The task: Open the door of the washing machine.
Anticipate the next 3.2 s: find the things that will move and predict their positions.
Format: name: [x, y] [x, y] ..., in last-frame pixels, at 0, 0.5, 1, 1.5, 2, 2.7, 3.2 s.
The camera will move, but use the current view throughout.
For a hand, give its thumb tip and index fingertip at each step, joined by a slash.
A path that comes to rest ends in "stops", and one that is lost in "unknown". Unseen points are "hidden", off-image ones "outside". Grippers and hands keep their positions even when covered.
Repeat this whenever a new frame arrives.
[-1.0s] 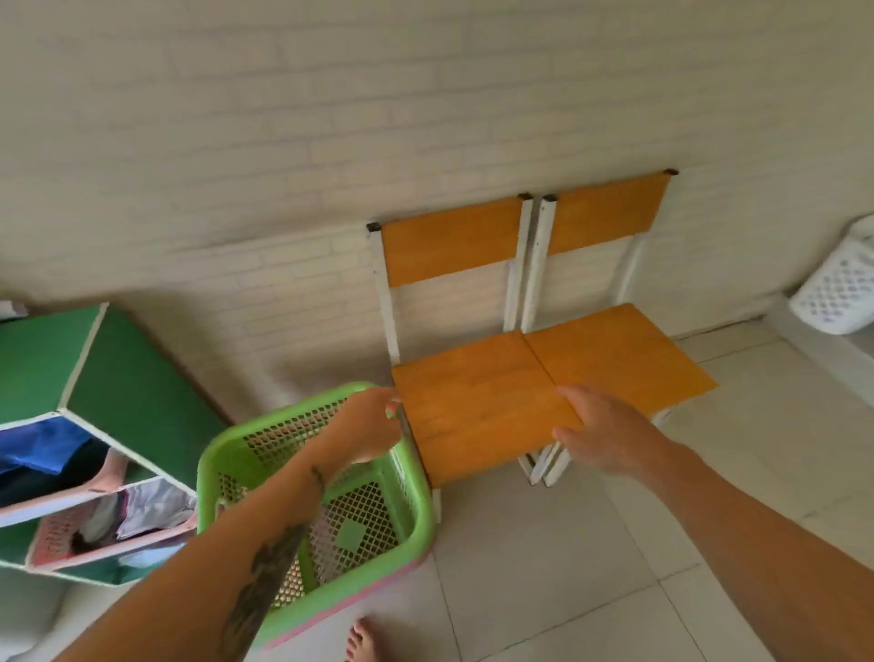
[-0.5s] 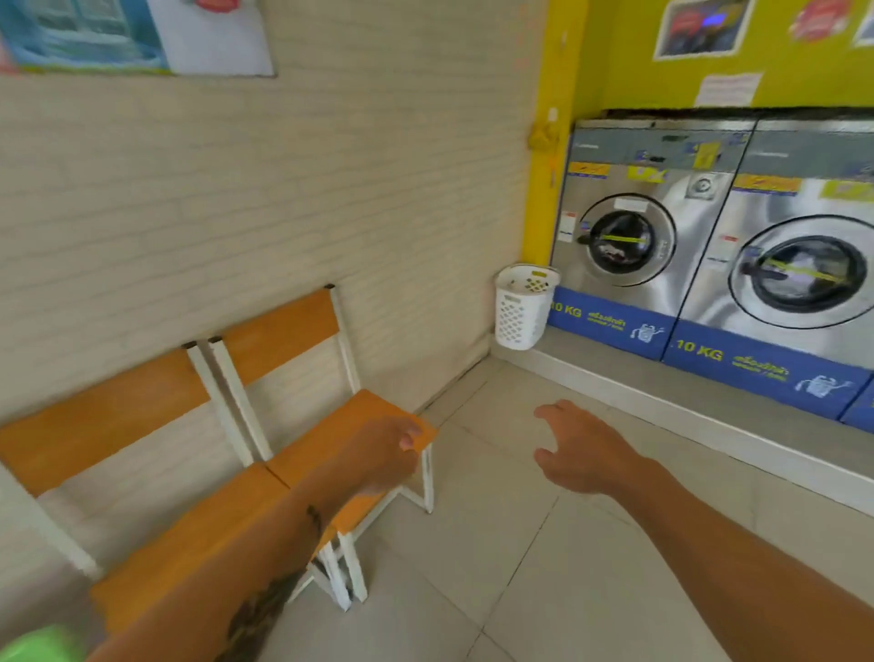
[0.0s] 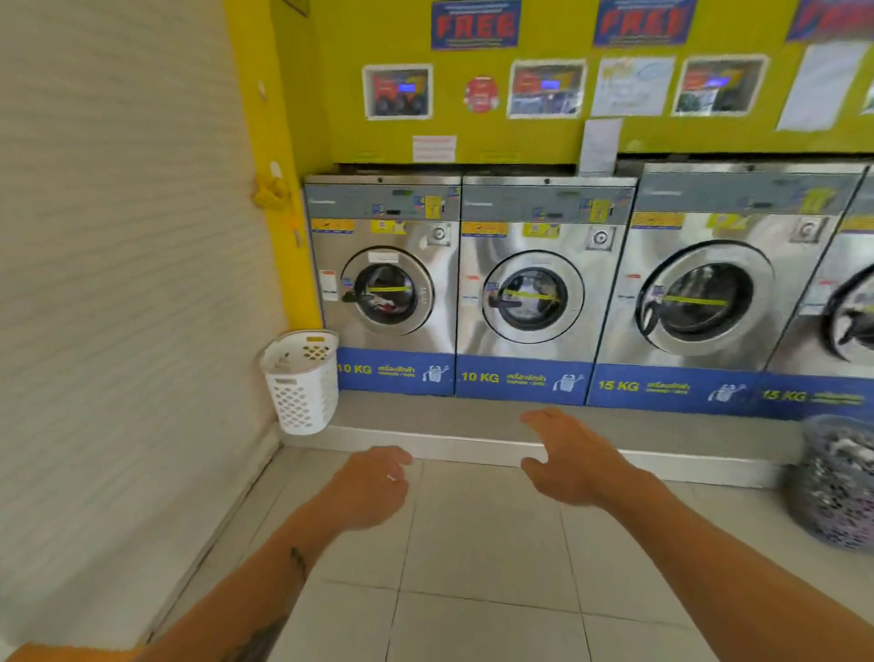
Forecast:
round steel and glass washing machine door: [705, 300] [705, 300] [705, 300] [705, 300] [707, 291] [720, 300] [762, 323]
left hand: [402, 480]/[416, 469] [599, 340]/[602, 349] [648, 301]/[653, 301] [686, 269]/[684, 259] [696, 273]/[689, 249] [716, 277]/[713, 260] [747, 271]/[763, 263]
right hand: [521, 455]/[521, 410] [701, 347]/[706, 326] [728, 310]/[729, 296] [741, 268]/[745, 259] [727, 260]/[722, 240] [735, 259]/[735, 248] [791, 268]/[799, 272]

